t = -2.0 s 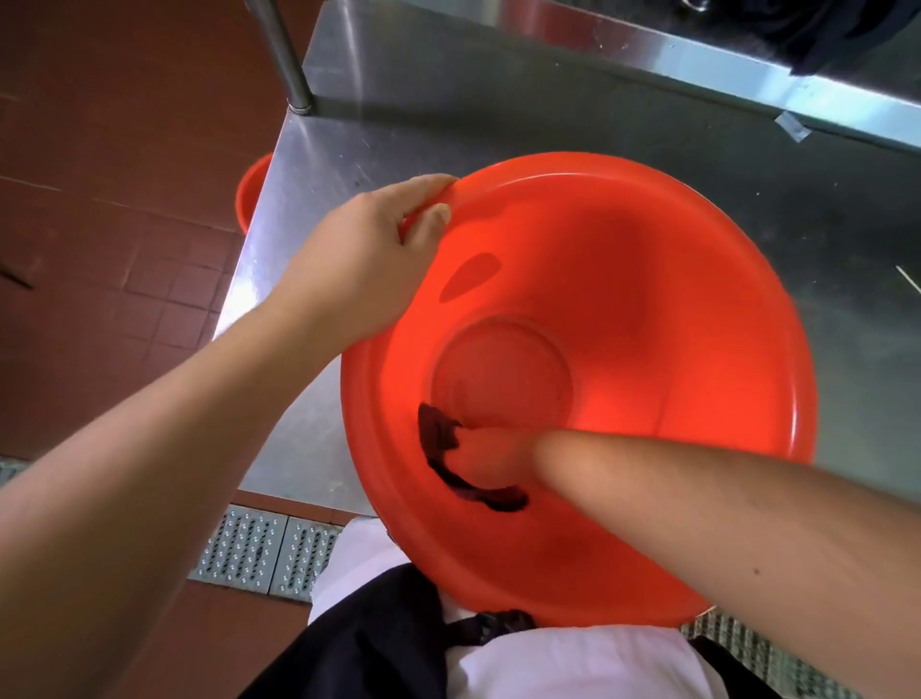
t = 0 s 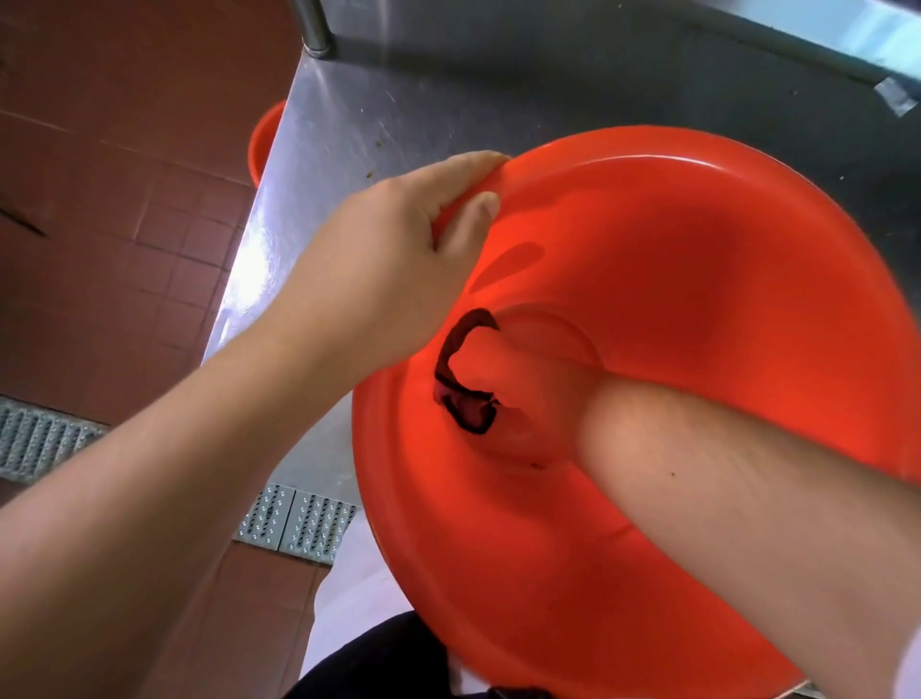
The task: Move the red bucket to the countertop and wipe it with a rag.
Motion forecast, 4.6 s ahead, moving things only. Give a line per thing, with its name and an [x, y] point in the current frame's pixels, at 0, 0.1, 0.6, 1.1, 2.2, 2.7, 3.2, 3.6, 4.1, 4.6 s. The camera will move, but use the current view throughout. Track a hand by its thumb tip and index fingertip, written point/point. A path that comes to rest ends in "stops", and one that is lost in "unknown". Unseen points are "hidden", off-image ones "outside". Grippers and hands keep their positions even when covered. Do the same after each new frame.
red plastic bucket: [619, 411] [618, 409] [623, 407] [622, 401] [619, 411] [619, 410] [622, 410] [622, 410] [632, 411] [643, 414]
gray and purple rag: hidden hidden hidden [490, 459] hidden [549, 333] [464, 390] [543, 319] [573, 463] [505, 375]

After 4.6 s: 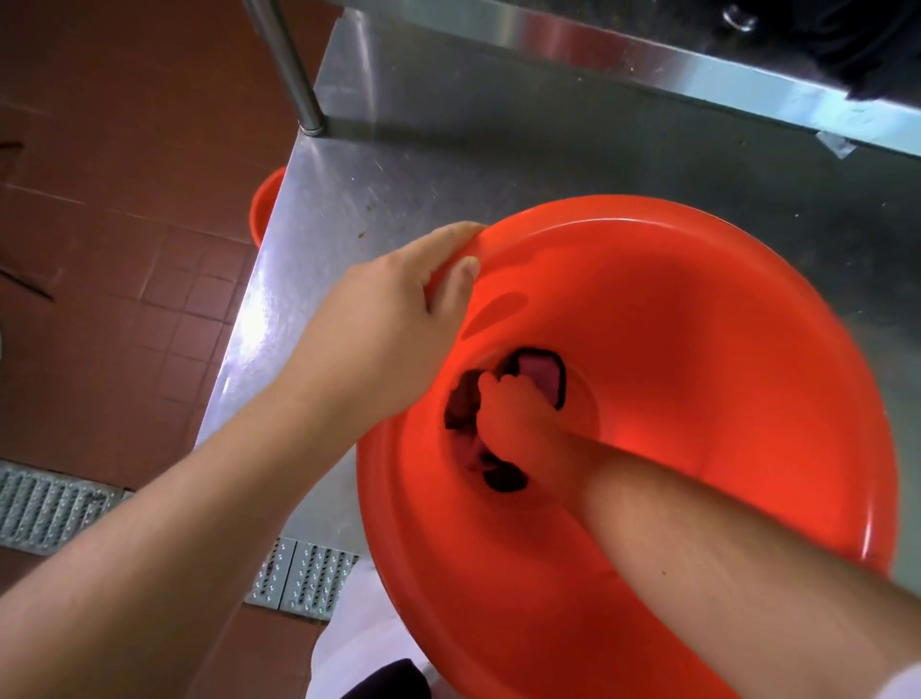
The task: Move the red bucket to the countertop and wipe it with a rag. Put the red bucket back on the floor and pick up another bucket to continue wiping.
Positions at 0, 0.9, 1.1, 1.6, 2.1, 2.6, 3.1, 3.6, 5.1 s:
red plastic bucket: [612, 447] [614, 517] [615, 518] [649, 536] [643, 512] [634, 505] [631, 534] [570, 579] outside
gray and purple rag: [497, 414] [620, 459] [764, 487] outside [874, 531] [809, 566] [809, 566] [809, 566] hidden
left hand: [465, 256]/[476, 218] [492, 263]/[476, 238] [502, 271]/[482, 186] [552, 379]/[543, 273] [528, 432]/[493, 330] [531, 437]/[492, 331] [453, 392]/[423, 300] [357, 397]/[380, 411] outside
right hand: [496, 406]/[490, 400] [626, 418]/[623, 409] [747, 406]/[768, 395] outside [868, 497]/[867, 455] outside/[901, 395] [902, 478]/[861, 430] [875, 632]/[844, 577] outside

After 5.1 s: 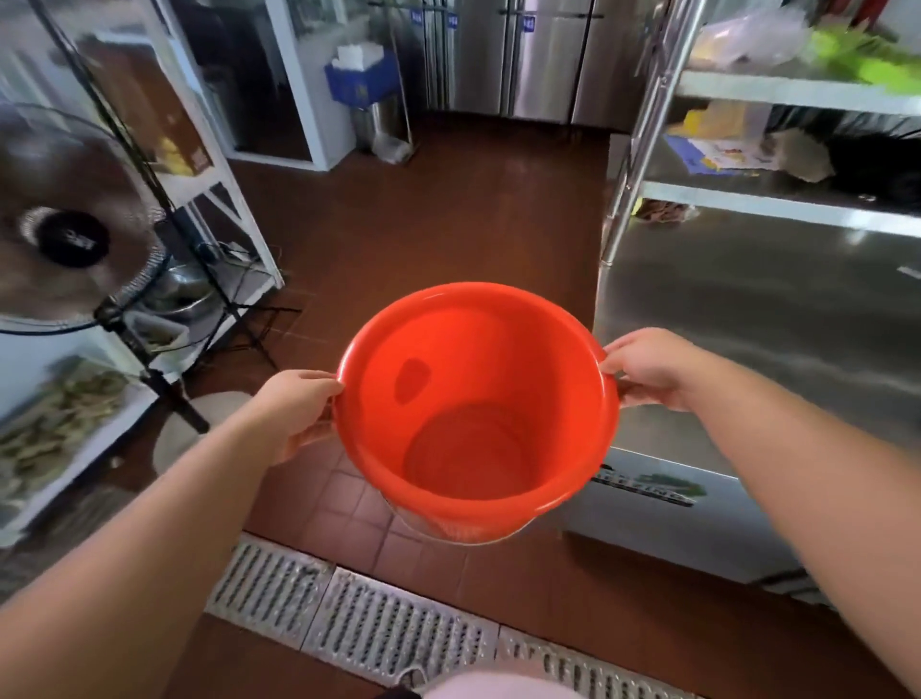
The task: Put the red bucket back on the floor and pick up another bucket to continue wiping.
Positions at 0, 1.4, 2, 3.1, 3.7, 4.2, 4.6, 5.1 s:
red plastic bucket: [475, 411] [477, 332] [477, 390] [502, 426] stops
red plastic bucket: [518, 325] [518, 325] [518, 325] [518, 325] [518, 325] [518, 325] [523, 319] [520, 297]
left hand: [340, 391]/[353, 388] [418, 293]/[422, 302] [444, 348]/[448, 350] [475, 391]/[472, 391] [483, 346]/[482, 344] [488, 325]/[485, 327] [497, 319]/[494, 326] [497, 294]/[493, 304]
right hand: [607, 379]/[590, 370] [538, 335]/[533, 335] [520, 405]/[518, 402] [526, 435]/[540, 449] [528, 378]/[537, 382] [553, 362]/[552, 368] [561, 355]/[554, 364] [557, 332]/[549, 341]

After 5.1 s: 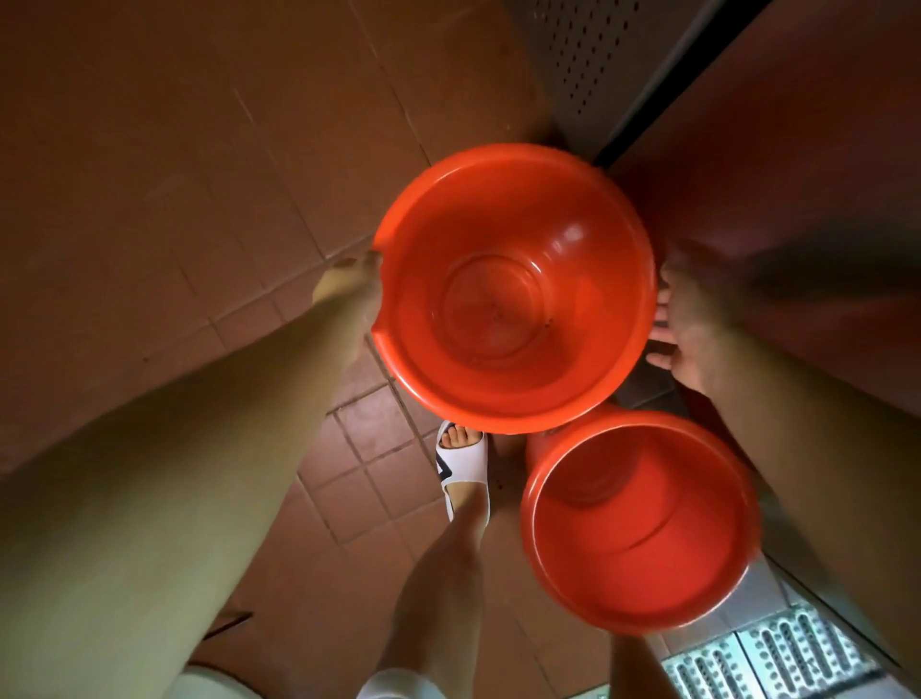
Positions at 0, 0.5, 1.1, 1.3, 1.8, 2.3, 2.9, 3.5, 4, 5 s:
red plastic bucket: [512, 288] [450, 504] hidden hidden hidden hidden hidden hidden hidden hidden
left hand: [374, 246]/[383, 270] outside unknown
right hand: [660, 265]/[628, 286] [889, 390]/[777, 389] unknown

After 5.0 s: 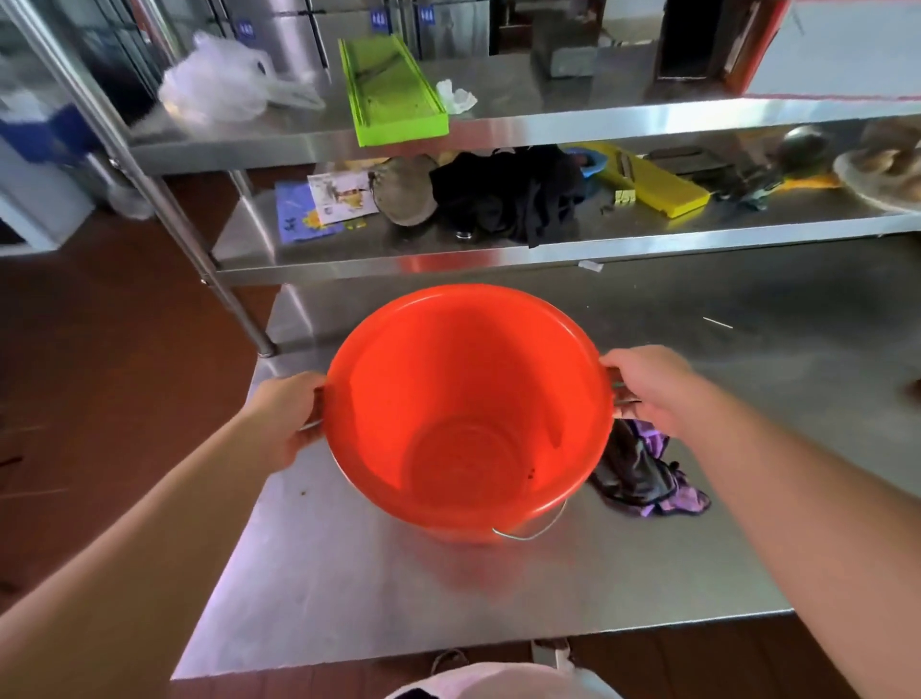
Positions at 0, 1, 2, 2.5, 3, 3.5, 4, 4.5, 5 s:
red plastic bucket: [466, 411] [502, 383] [419, 374] [373, 364] [363, 360] [385, 364] [393, 367] stops
gray and purple rag: [645, 473] [641, 448] [558, 435] [471, 419] [474, 408] [468, 324] [454, 298] [485, 391] [434, 270]
left hand: [331, 386]/[336, 384] [616, 437]/[586, 418] [397, 308]/[403, 273] [372, 396]/[386, 242] [357, 306]/[362, 261] [368, 287]/[376, 300] [398, 280]/[358, 309] [380, 281]/[343, 311] [373, 290]/[351, 318]
right hand: [601, 368]/[592, 374] [615, 495]/[618, 450] [558, 432]/[553, 403] [474, 411]/[479, 379] [480, 406]/[483, 380] [475, 312]/[477, 304] [453, 303]/[450, 289] [470, 408]/[480, 385] [420, 285]/[413, 273]

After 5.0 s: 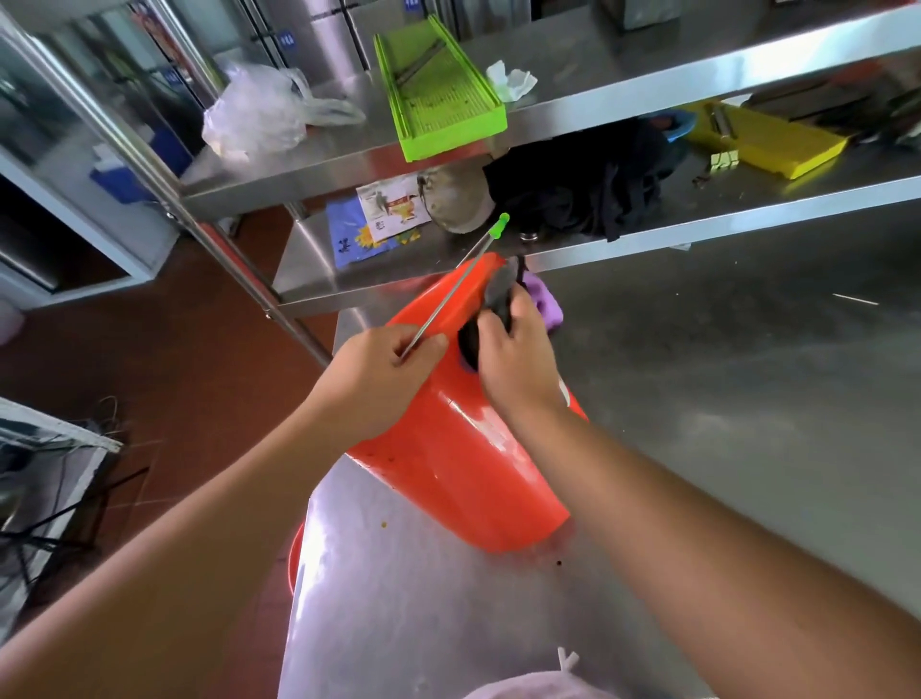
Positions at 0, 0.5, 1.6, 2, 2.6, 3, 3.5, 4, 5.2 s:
red plastic bucket: [468, 418] [458, 411] [454, 411] [461, 502] [445, 480] [428, 465] [447, 450] [448, 438] [440, 429]
gray and purple rag: [507, 306] [585, 418] [554, 402] [490, 373] [500, 363] [486, 370] [480, 360] [558, 389] [567, 410]
left hand: [437, 334]/[416, 369] [398, 350]/[383, 375] [423, 323]/[390, 359] [443, 337]/[421, 370] [478, 345]/[462, 335] [371, 390]/[382, 395] [410, 333]/[422, 377] [405, 340]/[415, 365] [393, 305]/[406, 332]
right hand: [490, 319]/[481, 305] [580, 404]/[569, 410] [530, 412]/[532, 397] [482, 389]/[483, 352] [500, 379]/[497, 347] [484, 377]/[483, 354] [442, 360]/[442, 377] [559, 406]/[558, 387] [556, 420]/[562, 398]

